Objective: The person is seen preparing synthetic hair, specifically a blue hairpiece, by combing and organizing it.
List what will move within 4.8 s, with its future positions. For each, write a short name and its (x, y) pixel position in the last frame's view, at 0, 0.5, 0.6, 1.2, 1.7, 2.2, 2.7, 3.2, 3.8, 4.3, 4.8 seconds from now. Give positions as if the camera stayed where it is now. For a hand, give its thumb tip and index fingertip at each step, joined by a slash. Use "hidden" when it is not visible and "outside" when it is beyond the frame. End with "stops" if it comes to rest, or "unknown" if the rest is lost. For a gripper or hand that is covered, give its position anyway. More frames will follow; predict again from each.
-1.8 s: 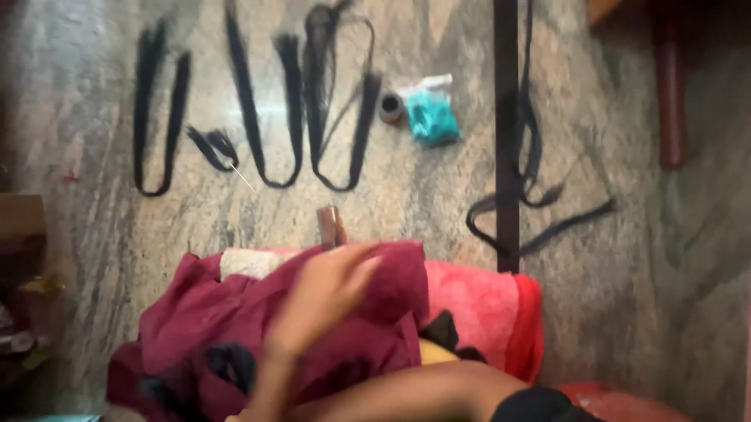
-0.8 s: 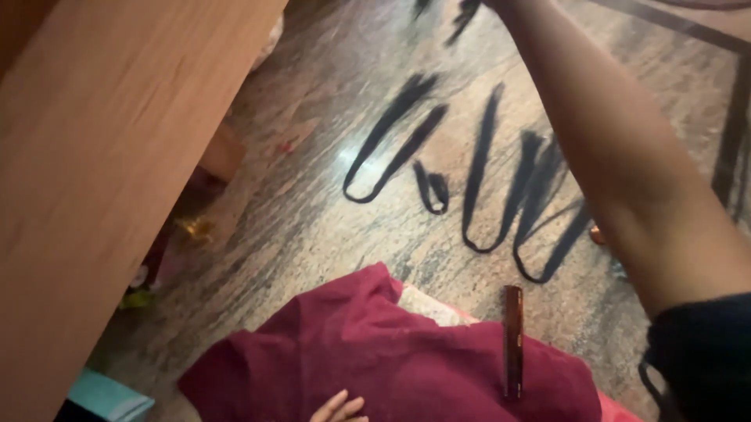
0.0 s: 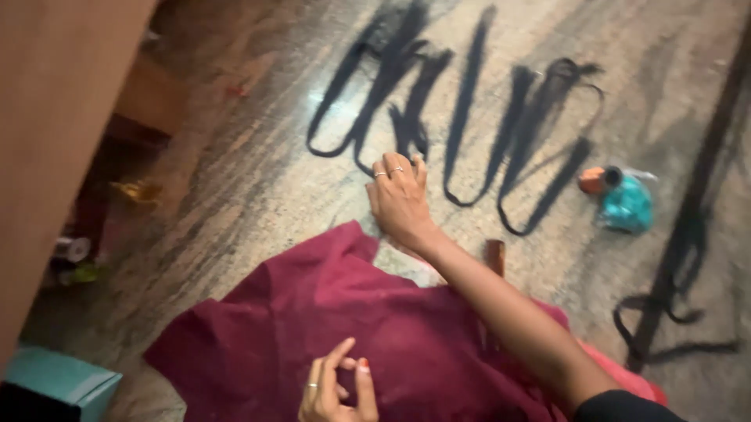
black hair strand: (375, 103) (358, 124) stops
teal synthetic hairpiece: (627, 206) (603, 187) (605, 194) outside outside outside outside outside outside outside outside
small clear plastic bag: (628, 199) (604, 183) (606, 191) outside outside outside outside outside outside outside outside
orange thread spool: (598, 179) (598, 179) (598, 179) (481, 169) (363, 158) (290, 178) (207, 200) stops
left hand: (359, 363)/(350, 341) (357, 376)/(346, 351) (363, 382)/(354, 356) outside/(397, 398) (359, 419)/(344, 394) outside/(344, 400) outside outside outside outside outside
right hand: (371, 186)/(377, 165) (592, 191)/(625, 177) (592, 199)/(630, 183) (534, 174)/(552, 139) (383, 156)/(376, 141) (227, 156)/(218, 139) outside outside outside (279, 393)/(287, 390) (99, 348)/(87, 312)

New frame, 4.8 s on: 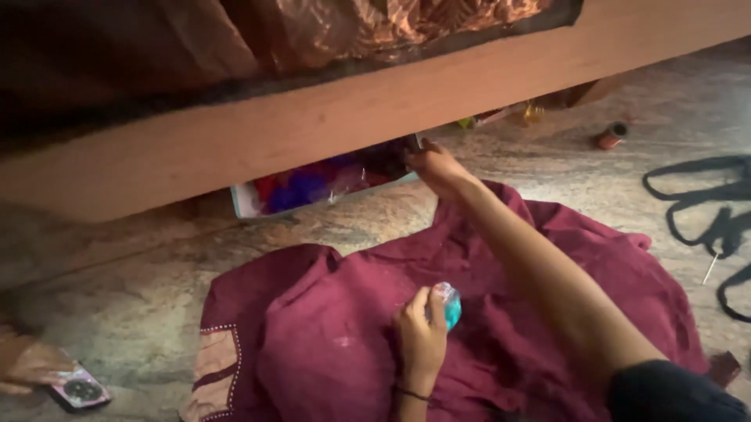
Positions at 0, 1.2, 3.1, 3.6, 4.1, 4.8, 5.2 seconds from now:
teal synthetic hairpiece: (449, 309) (495, 287) (533, 304) (529, 306) (527, 306) (487, 315) (471, 297)
small clear plastic bag: (446, 304) (522, 319) (561, 333) (556, 330) (562, 331) (525, 364) (483, 334)
left hand: (436, 289)/(437, 298) (482, 308)/(478, 301) unknown
right hand: (413, 158)/(417, 140) (491, 316)/(493, 313) (574, 311)/(564, 305) (564, 312)/(555, 308) (562, 308)/(557, 294) (531, 325)/(533, 307) (499, 310)/(493, 293)

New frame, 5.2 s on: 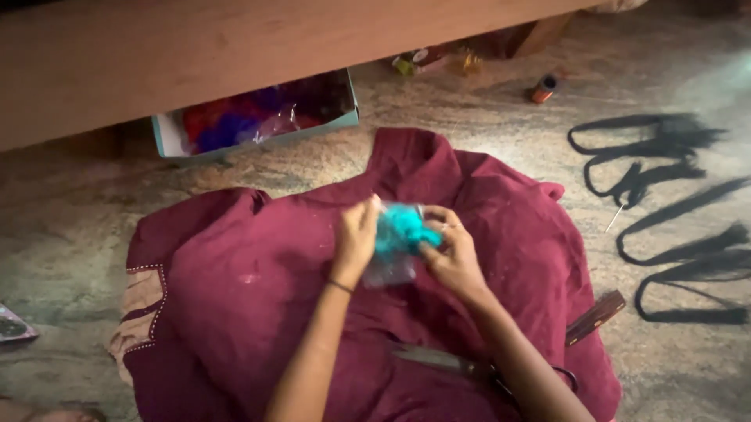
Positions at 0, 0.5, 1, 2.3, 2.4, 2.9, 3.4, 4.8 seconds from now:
teal synthetic hairpiece: (402, 231) (473, 226) (406, 250) (417, 230) (418, 223) (406, 235) (417, 245) (468, 224)
small clear plastic bag: (391, 252) (287, 110) (287, 108) (290, 99) stops
left hand: (372, 196)/(380, 213) (249, 88)/(261, 96) (248, 86)/(238, 84) (377, 182)/(383, 177) (395, 216)/(400, 201) (374, 224)/(374, 217) (410, 257)/(415, 227) (459, 278)/(444, 233)
right hand: (426, 242)/(423, 226) (504, 224)/(472, 217) (437, 239)/(408, 233) (444, 226)/(425, 216) (443, 221)/(423, 210) (443, 232)/(446, 213) (429, 240)/(424, 214) (497, 244)/(479, 200)

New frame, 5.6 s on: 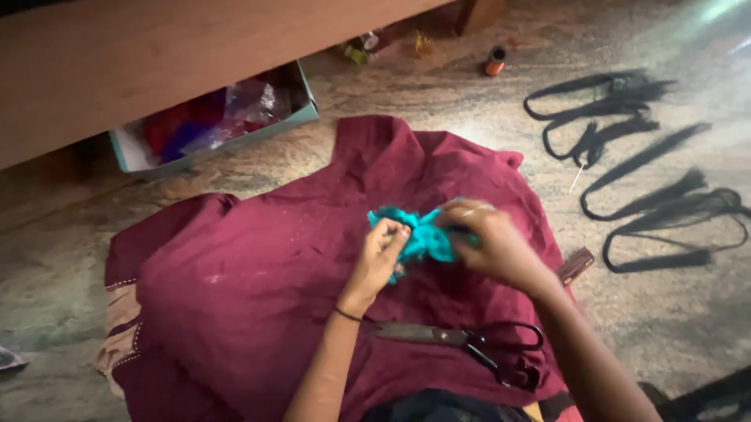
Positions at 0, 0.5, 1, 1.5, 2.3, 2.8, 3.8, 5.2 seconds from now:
teal synthetic hairpiece: (420, 237) (442, 220) (431, 227) (424, 225) (414, 229) (423, 245) (451, 247) (416, 236)
left hand: (405, 230)/(406, 237) (394, 219)/(389, 201) (402, 239)/(397, 234) (407, 235)/(406, 237) (392, 223)/(404, 211) (422, 262)/(424, 261) (457, 262)/(459, 243) (418, 239)/(417, 231)
right hand: (458, 238)/(446, 219) (425, 223)/(422, 227) (436, 241)/(423, 224) (422, 232)/(421, 220) (424, 262)/(426, 238) (439, 226)/(421, 217) (487, 268)/(480, 264) (438, 253)/(432, 231)

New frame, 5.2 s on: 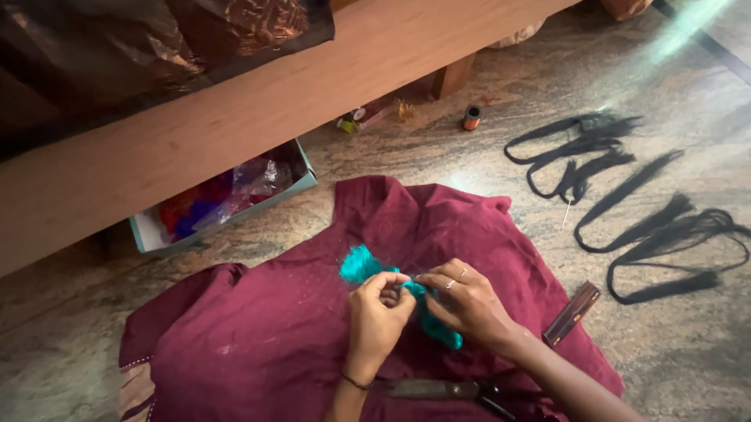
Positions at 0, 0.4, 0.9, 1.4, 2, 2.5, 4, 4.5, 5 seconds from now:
teal synthetic hairpiece: (405, 287) (405, 287) (403, 286) (415, 288) (411, 287) (399, 276) (434, 278) (376, 311) (384, 282)
left hand: (408, 289)/(406, 281) (406, 291)/(403, 284) (403, 287)/(395, 284) (401, 285)/(401, 277) (395, 277)/(400, 273) (390, 273)/(393, 267) (400, 298)/(400, 258) (359, 314)/(381, 242) (358, 305)/(355, 264)
right hand: (428, 300)/(419, 280) (425, 296)/(414, 284) (426, 290)/(413, 272) (429, 278)/(427, 276) (422, 286)/(418, 279) (419, 280)/(410, 260) (485, 249)/(466, 251) (439, 266)/(441, 230) (412, 251)/(409, 260)

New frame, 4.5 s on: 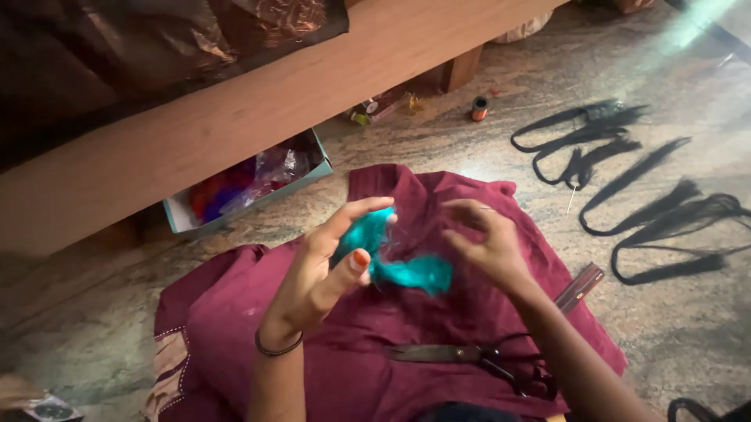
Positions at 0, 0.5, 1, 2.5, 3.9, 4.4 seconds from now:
teal synthetic hairpiece: (381, 258) (391, 247) (392, 247) (435, 212) (378, 248) (384, 245)
left hand: (366, 253)/(387, 203) (367, 268)/(364, 232) (349, 228)/(357, 236) (323, 284)/(314, 250) (447, 228)/(457, 206) (428, 245)/(435, 232)
right hand: (443, 239)/(445, 205) (416, 219)/(414, 227) (420, 265)/(415, 259) (544, 162)/(530, 164) (462, 221)/(455, 201) (450, 228)/(443, 220)

